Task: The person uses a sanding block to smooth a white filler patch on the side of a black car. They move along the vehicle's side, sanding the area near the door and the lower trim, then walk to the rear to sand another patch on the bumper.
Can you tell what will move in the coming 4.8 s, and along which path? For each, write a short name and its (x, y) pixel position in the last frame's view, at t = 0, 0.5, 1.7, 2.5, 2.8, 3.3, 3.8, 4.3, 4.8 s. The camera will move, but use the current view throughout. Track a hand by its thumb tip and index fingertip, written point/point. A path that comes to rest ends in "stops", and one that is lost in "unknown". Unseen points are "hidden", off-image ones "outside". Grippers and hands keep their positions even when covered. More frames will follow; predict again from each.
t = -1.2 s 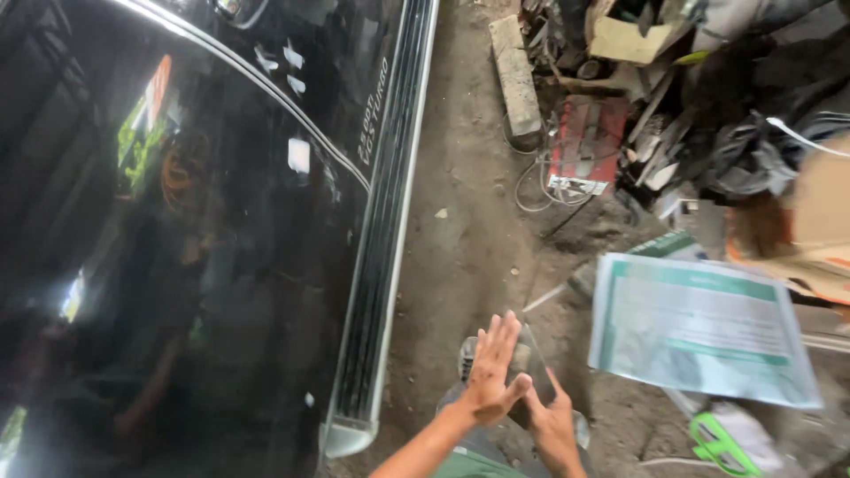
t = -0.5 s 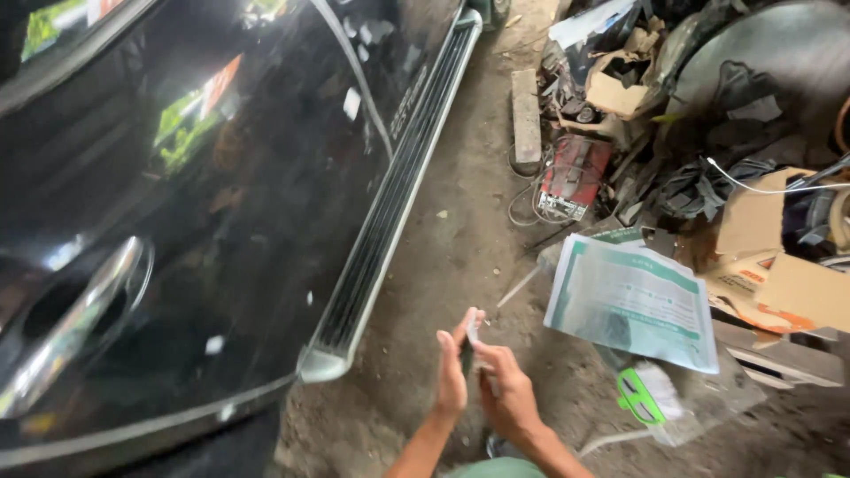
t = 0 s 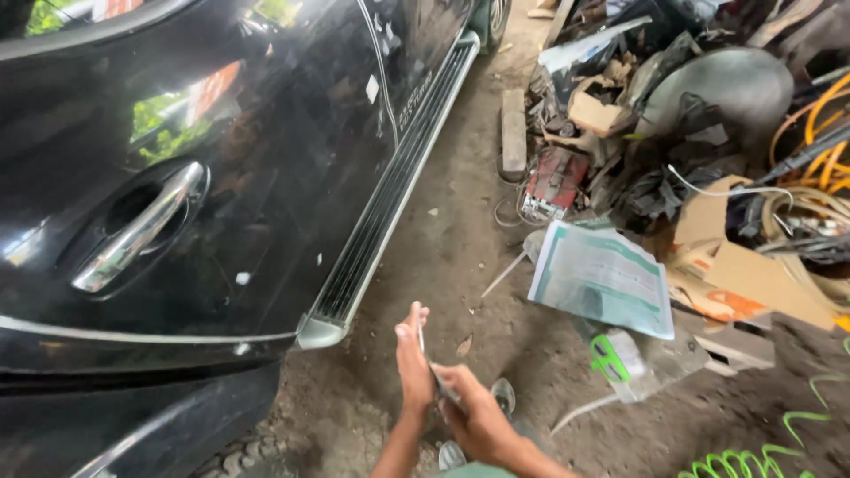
sanding block wrapped in grey sandpaper: (442, 384) (438, 378) (496, 374) (472, 332) (480, 339) (477, 382) (519, 385) (487, 350) (484, 374)
folded pale grey sandpaper sheet: (421, 339) (410, 343) (453, 333) (475, 349) (443, 356) (437, 355) (463, 349) (487, 361) (462, 342)
left hand: (414, 333)/(433, 312) (404, 340)/(413, 313) (424, 341)/(431, 302) (490, 342)/(438, 326) (428, 358)/(403, 356) (402, 381)/(417, 327) (398, 358)/(437, 300) (447, 392)/(451, 302) (425, 401)/(431, 301)
right hand: (450, 386)/(442, 359) (435, 389)/(427, 355) (510, 379)/(487, 358) (491, 346)/(464, 323) (487, 366)/(470, 342) (502, 383)/(465, 375) (530, 400)/(511, 390) (497, 370)/(476, 345) (495, 389)/(474, 372)

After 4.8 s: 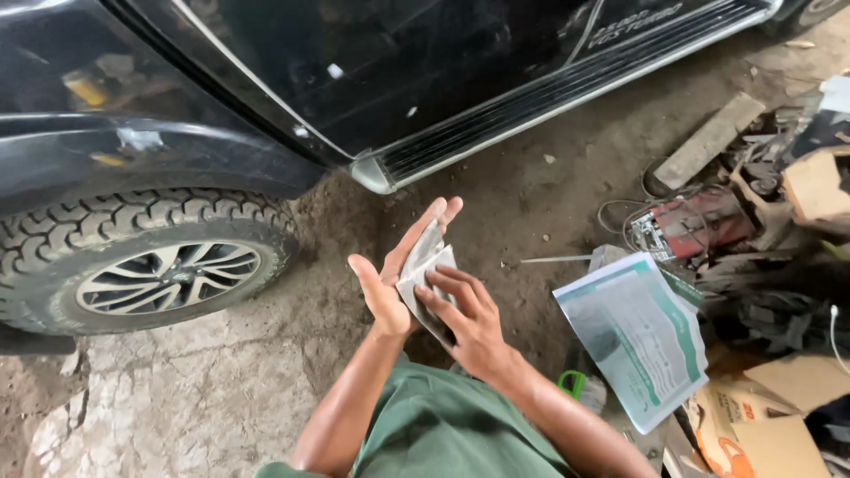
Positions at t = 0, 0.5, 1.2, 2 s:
sanding block wrapped in grey sandpaper: (428, 295) (425, 307) (429, 283) (511, 272)
left hand: (347, 261)/(434, 199) (355, 245)/(413, 190) (357, 222)/(442, 199) (416, 301)/(417, 196)
right hand: (428, 314)/(420, 285) (434, 317)/(419, 284) (434, 302)/(420, 271) (480, 291)/(507, 241)

